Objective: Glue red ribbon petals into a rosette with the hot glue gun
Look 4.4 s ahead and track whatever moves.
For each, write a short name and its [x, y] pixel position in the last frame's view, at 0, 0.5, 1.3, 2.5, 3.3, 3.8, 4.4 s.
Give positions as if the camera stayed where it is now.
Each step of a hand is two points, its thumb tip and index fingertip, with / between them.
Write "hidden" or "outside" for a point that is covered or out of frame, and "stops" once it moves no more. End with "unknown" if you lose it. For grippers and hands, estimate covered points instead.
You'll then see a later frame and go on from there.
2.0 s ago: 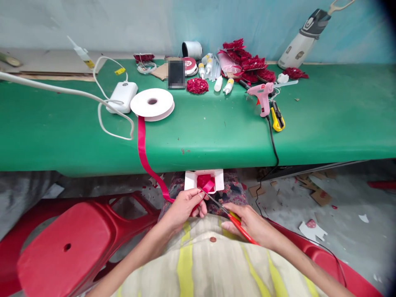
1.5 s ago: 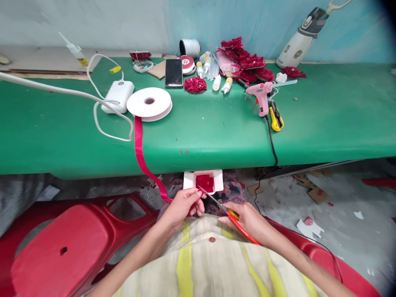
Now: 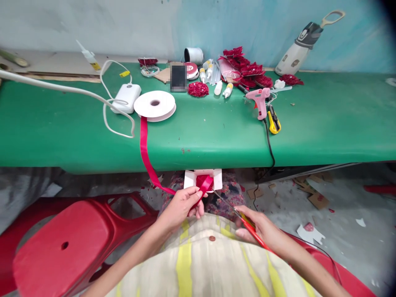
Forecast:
red and yellow handled scissors: [240, 217] [226, 213] [230, 208] [239, 212] [227, 215] [229, 214] [232, 202]
left hand: [206, 192]/[207, 198] [206, 193]/[204, 201] [201, 193]/[203, 196] [199, 188]/[200, 195] [206, 193]/[204, 202] [206, 191]/[203, 200] [209, 201]/[211, 192]
right hand: [237, 233]/[233, 213] [221, 224]/[226, 220] [222, 209]/[224, 211] [232, 220]/[228, 209] [222, 223]/[221, 216] [223, 220]/[224, 219] [223, 207]/[219, 195]

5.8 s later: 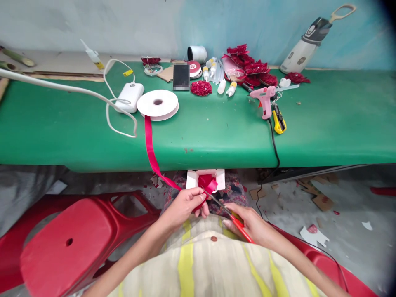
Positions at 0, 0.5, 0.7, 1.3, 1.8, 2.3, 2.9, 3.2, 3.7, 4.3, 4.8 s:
red and yellow handled scissors: [230, 215] [229, 214] [230, 214] [235, 212] [227, 186] [239, 214] [229, 216] [229, 216] [228, 214] [234, 212] [219, 180]
long red satin ribbon: [154, 165] [155, 164] [155, 163] [154, 164] [162, 161] [161, 158] [162, 159] [162, 159] [162, 156] [162, 157] [171, 152]
left hand: [209, 194]/[207, 204] [208, 194]/[206, 204] [207, 193]/[208, 199] [204, 193]/[205, 182] [215, 202]/[215, 209] [202, 187]/[201, 196] [206, 192]/[203, 203] [206, 192]/[204, 201] [205, 189]/[203, 199] [196, 190]/[199, 187] [204, 190]/[204, 190]
right hand: [226, 224]/[221, 216] [226, 222]/[223, 217] [226, 221]/[227, 221] [230, 217]/[225, 211] [216, 195]/[216, 181] [234, 223]/[231, 213] [226, 224]/[222, 213] [226, 224]/[222, 215] [226, 219]/[224, 217] [230, 215]/[227, 212] [203, 189]/[204, 175]

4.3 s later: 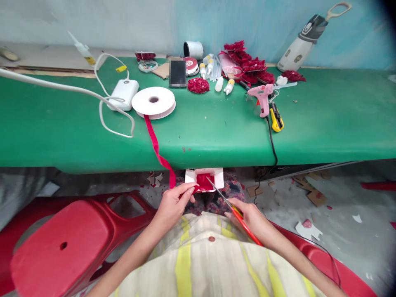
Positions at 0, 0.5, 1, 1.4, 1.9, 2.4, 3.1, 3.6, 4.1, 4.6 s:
red and yellow handled scissors: [233, 210] [218, 180] [220, 176] [241, 221] [227, 216] stops
long red satin ribbon: [159, 157] [167, 152] stops
left hand: [194, 190]/[197, 187] [202, 190]/[203, 189] [200, 189]/[201, 197] [200, 188]/[201, 196] [204, 189]/[203, 199] stops
right hand: [229, 214]/[225, 211] [202, 189]/[203, 175] [210, 183]/[209, 169] [236, 228]/[231, 215] [221, 223]/[219, 217] [220, 225]/[219, 218] [221, 221]/[220, 218] [222, 219]/[219, 216] [223, 219]/[222, 219] [224, 217]/[222, 217]

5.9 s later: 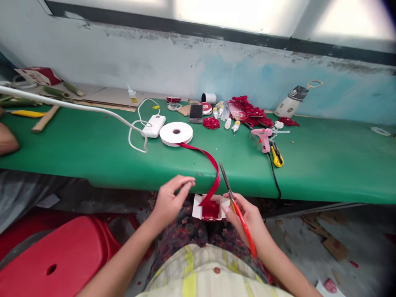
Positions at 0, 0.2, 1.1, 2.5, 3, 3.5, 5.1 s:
red and yellow handled scissors: [235, 205] [252, 202] [241, 152] stops
long red satin ribbon: [214, 163] [214, 163] [202, 167] hidden hidden [218, 190] hidden
white ribbon spool: [176, 134] [176, 134] [176, 133] [183, 138] [182, 134] [179, 135] [176, 131]
left hand: [191, 186]/[196, 185] [186, 158]/[192, 152] [178, 144]/[181, 135] [184, 148]/[186, 137] [183, 140]/[184, 132] [187, 142]/[183, 130] [180, 133]/[180, 130]
right hand: [224, 205]/[222, 199] [240, 203]/[241, 193] [195, 157]/[201, 156] unknown

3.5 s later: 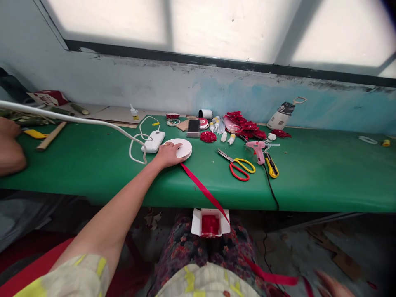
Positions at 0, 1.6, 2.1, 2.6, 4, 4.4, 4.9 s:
long red satin ribbon: [217, 204] hidden [197, 200] [169, 231] [152, 194] [181, 247] [151, 194]
left hand: [185, 157]/[181, 145] [178, 148]/[178, 145] [234, 257]/[238, 236] [131, 226]/[129, 229] [212, 225]/[211, 219] [171, 251]/[166, 262] [221, 218]/[219, 231]

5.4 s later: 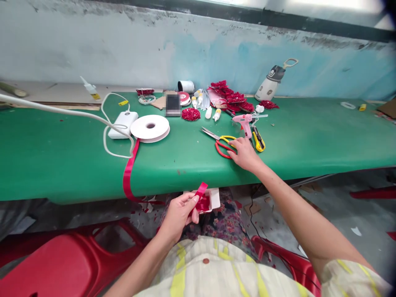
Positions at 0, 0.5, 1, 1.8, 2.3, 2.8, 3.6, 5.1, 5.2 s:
red and yellow handled scissors: [222, 142] [228, 142] [238, 233] [224, 232] [226, 231] [226, 231] [226, 231] [220, 206] [224, 205]
left hand: [200, 196]/[203, 200] [200, 198]/[199, 202] [203, 201]/[201, 205] [203, 208]/[203, 211] [207, 207]/[202, 212] [206, 206]/[201, 211] [205, 206]/[201, 211] [210, 218]/[205, 228] [206, 213]/[203, 222]
right hand: [230, 151]/[228, 146] [232, 155]/[227, 140] [238, 245]/[226, 224] [218, 237]/[217, 228] [219, 236]/[218, 230] [220, 236]/[219, 232] [221, 236]/[221, 234] [215, 210]/[211, 197] [220, 211]/[215, 199]

